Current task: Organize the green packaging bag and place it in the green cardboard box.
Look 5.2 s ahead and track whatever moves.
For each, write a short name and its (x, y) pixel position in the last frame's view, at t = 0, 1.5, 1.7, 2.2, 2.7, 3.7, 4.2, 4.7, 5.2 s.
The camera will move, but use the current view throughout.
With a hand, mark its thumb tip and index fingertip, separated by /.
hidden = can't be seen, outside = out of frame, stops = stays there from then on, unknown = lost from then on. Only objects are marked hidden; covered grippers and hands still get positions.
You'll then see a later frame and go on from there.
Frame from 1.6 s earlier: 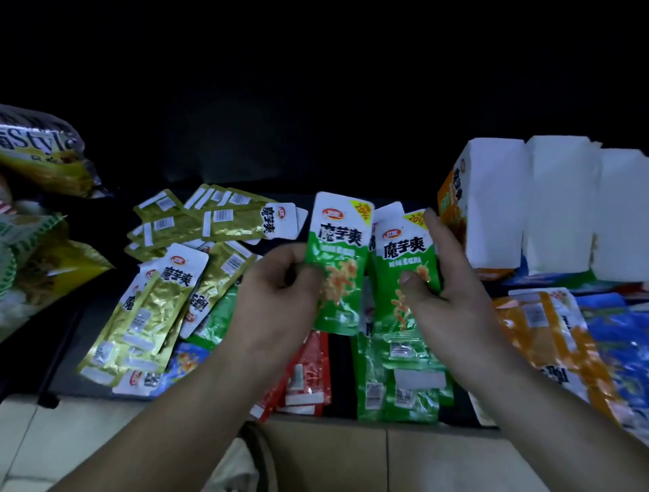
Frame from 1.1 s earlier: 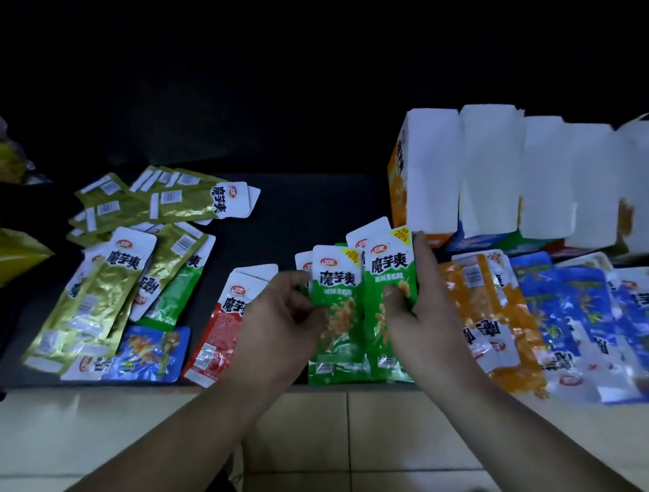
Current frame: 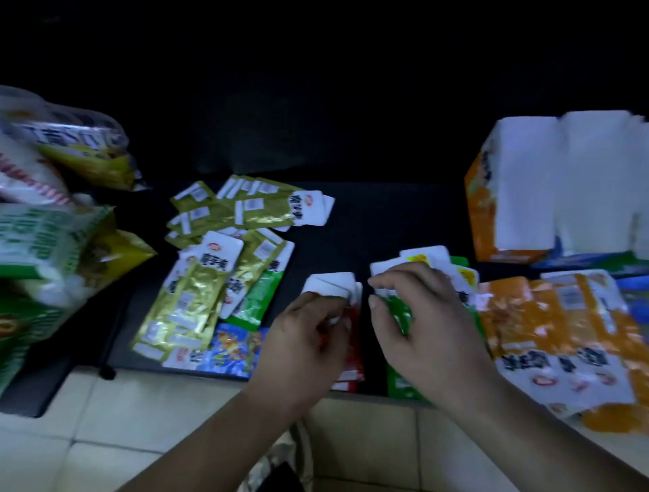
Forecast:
green snack packet: (261, 291) (425, 295) (450, 317) (441, 319) (447, 303) stops
blue snack packet: (223, 351) (223, 351) (223, 351) (223, 351) (223, 351) (217, 351) (257, 279) (262, 272) (276, 269)
stack of gold snack packets: (193, 294) (193, 294) (193, 294) (193, 294) (193, 294) (197, 275) (182, 268) (176, 265) (164, 307)
left hand: (341, 323)/(348, 313) (363, 332)/(370, 309) (388, 345)/(393, 317) (388, 352)/(394, 325) (288, 360)/(298, 343) (189, 308)/(169, 295) (185, 301)/(167, 281) (216, 305)/(208, 272) (217, 305)/(214, 266)
right hand: (375, 297)/(373, 283) (431, 275)/(435, 250) (457, 296)/(462, 274) (436, 313)/(448, 289) (292, 347)/(287, 333) (204, 354)/(230, 321) (258, 275)/(266, 271) (272, 267)/(271, 263) (287, 264)/(287, 261)

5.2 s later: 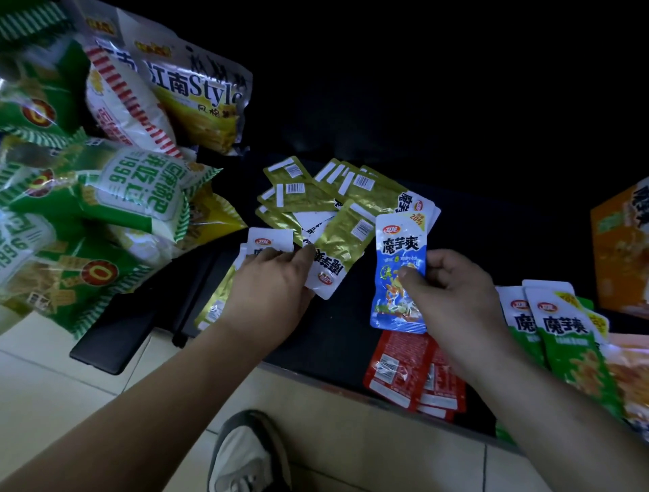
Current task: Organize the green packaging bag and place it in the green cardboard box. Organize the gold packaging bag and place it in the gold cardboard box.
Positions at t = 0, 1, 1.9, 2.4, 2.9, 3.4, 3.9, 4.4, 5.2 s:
blue snack packet: (400, 272) (492, 284) outside outside outside hidden hidden hidden hidden
stack of gold snack packets: (248, 269) (248, 269) (248, 269) (248, 269) (248, 269) (248, 269) (278, 290) (305, 298) (325, 311)
left hand: (300, 293)/(305, 252) (393, 346)/(393, 322) outside outside (513, 429)/(547, 419) (307, 317)/(294, 283) (273, 316)/(242, 281) (268, 306)/(271, 273) (292, 247)/(320, 186)
right hand: (403, 268)/(405, 265) (494, 280)/(513, 241) outside outside (594, 389)/(587, 377) (378, 318)/(367, 298) (319, 310)/(319, 266) (339, 334)/(324, 283) (370, 244)/(375, 209)

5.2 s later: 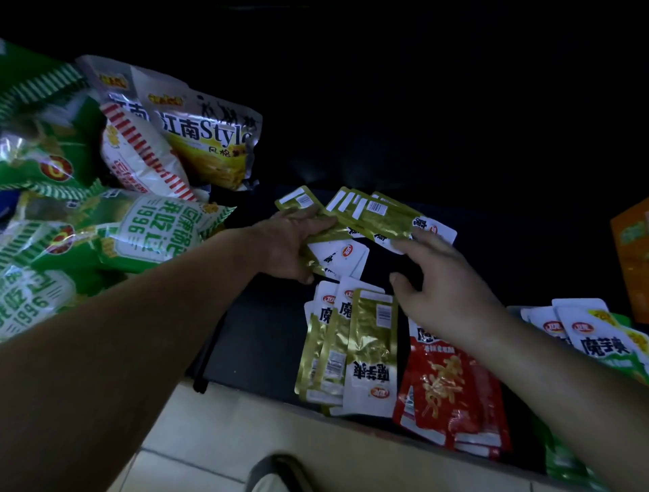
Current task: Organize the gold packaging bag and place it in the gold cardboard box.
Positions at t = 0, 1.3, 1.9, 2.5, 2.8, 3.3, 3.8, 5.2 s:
stack of gold snack packets: (350, 347) (345, 328) (353, 334) (348, 332) (344, 332) (336, 330) (330, 329) (347, 242)
left hand: (308, 279)/(331, 216) (306, 330)/(298, 321) (330, 347)/(313, 318) (320, 340)/(311, 317) (326, 340)/(306, 310) (317, 343)/(301, 321) (339, 344)/(315, 310) (339, 310)/(272, 238)
right hand: (391, 274)/(391, 237) (380, 327)/(383, 307) (400, 333)/(393, 316) (382, 334)/(384, 308) (358, 345)/(380, 299) (338, 355)/(376, 285) (349, 335)/(373, 282) (344, 300)/(391, 208)

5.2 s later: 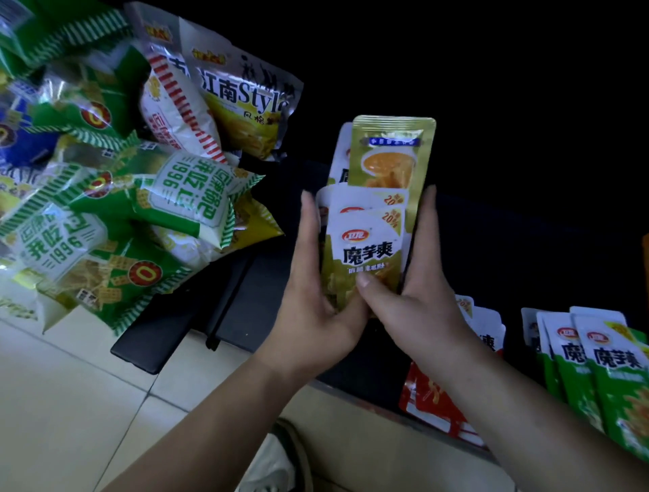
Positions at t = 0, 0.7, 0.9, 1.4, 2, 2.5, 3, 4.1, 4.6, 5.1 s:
stack of gold snack packets: (373, 223) (372, 256) (366, 262) (372, 266) (375, 272) (367, 242) (384, 266) outside outside outside
left hand: (356, 288)/(301, 209) (361, 310)/(336, 236) (356, 303)/(337, 229) (373, 315)/(351, 246) (366, 316)/(332, 239) (364, 302)/(321, 218) (386, 286)/(346, 208) outside outside outside
right hand: (364, 279)/(424, 193) (371, 310)/(415, 207) (375, 301)/(425, 187) (383, 309)/(398, 194) (380, 299)/(414, 197) (364, 292)/(412, 193) (385, 275)/(427, 197) outside unknown

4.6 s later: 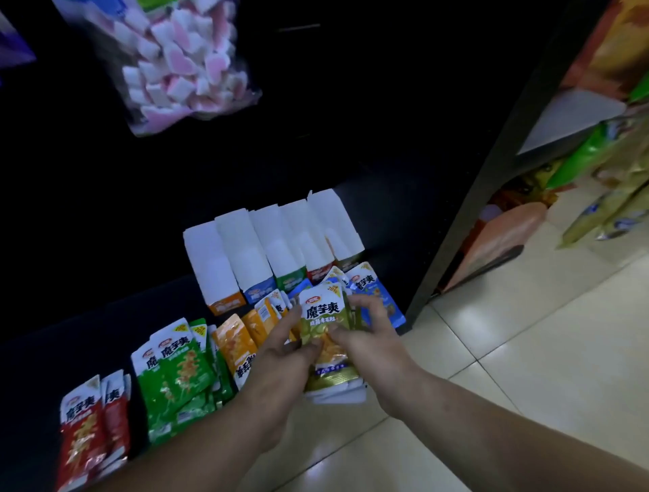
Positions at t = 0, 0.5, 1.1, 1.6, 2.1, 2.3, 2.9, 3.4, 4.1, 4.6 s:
stack of gold snack packets: (329, 340) (340, 244) (343, 252) (331, 256) (326, 216) (332, 207) (335, 204) (333, 225) (336, 226) (338, 227)
left hand: (321, 344)/(311, 305) (328, 246)/(321, 218) (335, 253)/(310, 232) (329, 243)/(316, 219) (327, 215)/(314, 176) (330, 206)/(324, 181) (331, 212)/(328, 195) (334, 228)/(319, 203) (316, 202)/(314, 196) (301, 257)/(308, 250)
right hand: (329, 328)/(344, 301) (341, 240)/(341, 221) (343, 243)/(350, 223) (336, 255)/(347, 203) (330, 220)/(330, 189) (339, 207)/(334, 184) (344, 223)/(349, 194) (333, 245)/(344, 207) (335, 230)/(341, 202) (321, 276)/(318, 265)

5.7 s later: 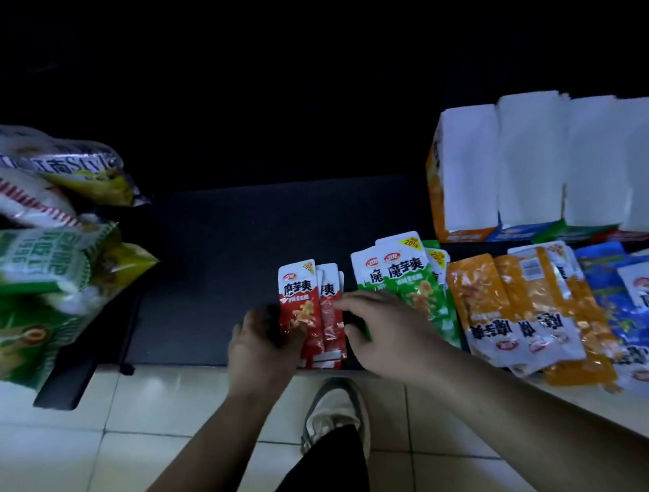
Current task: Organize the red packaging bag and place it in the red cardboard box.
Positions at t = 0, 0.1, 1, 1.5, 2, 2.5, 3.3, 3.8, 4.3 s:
stack of green snack packets: (411, 284) (411, 284) (411, 284) (411, 284) (411, 284) (411, 284) (410, 308) (414, 305) (426, 288)
stack of red snack packets: (310, 312) (312, 311) (323, 265) (581, 245) outside outside stops
left hand: (307, 327)/(285, 316) (313, 327)/(290, 314) (326, 282)/(311, 236) (558, 266)/(588, 199) (596, 217)/(593, 156) (511, 253)/(530, 219) (390, 283)/(380, 284) (429, 306)/(408, 269) (454, 313)/(392, 244)
right hand: (347, 323)/(329, 292) (351, 333)/(328, 290) (366, 257)/(368, 233) (603, 252)/(601, 212) outside (632, 185)/(640, 157) (434, 309)/(440, 266) (442, 325)/(446, 271) (438, 322)/(451, 267)

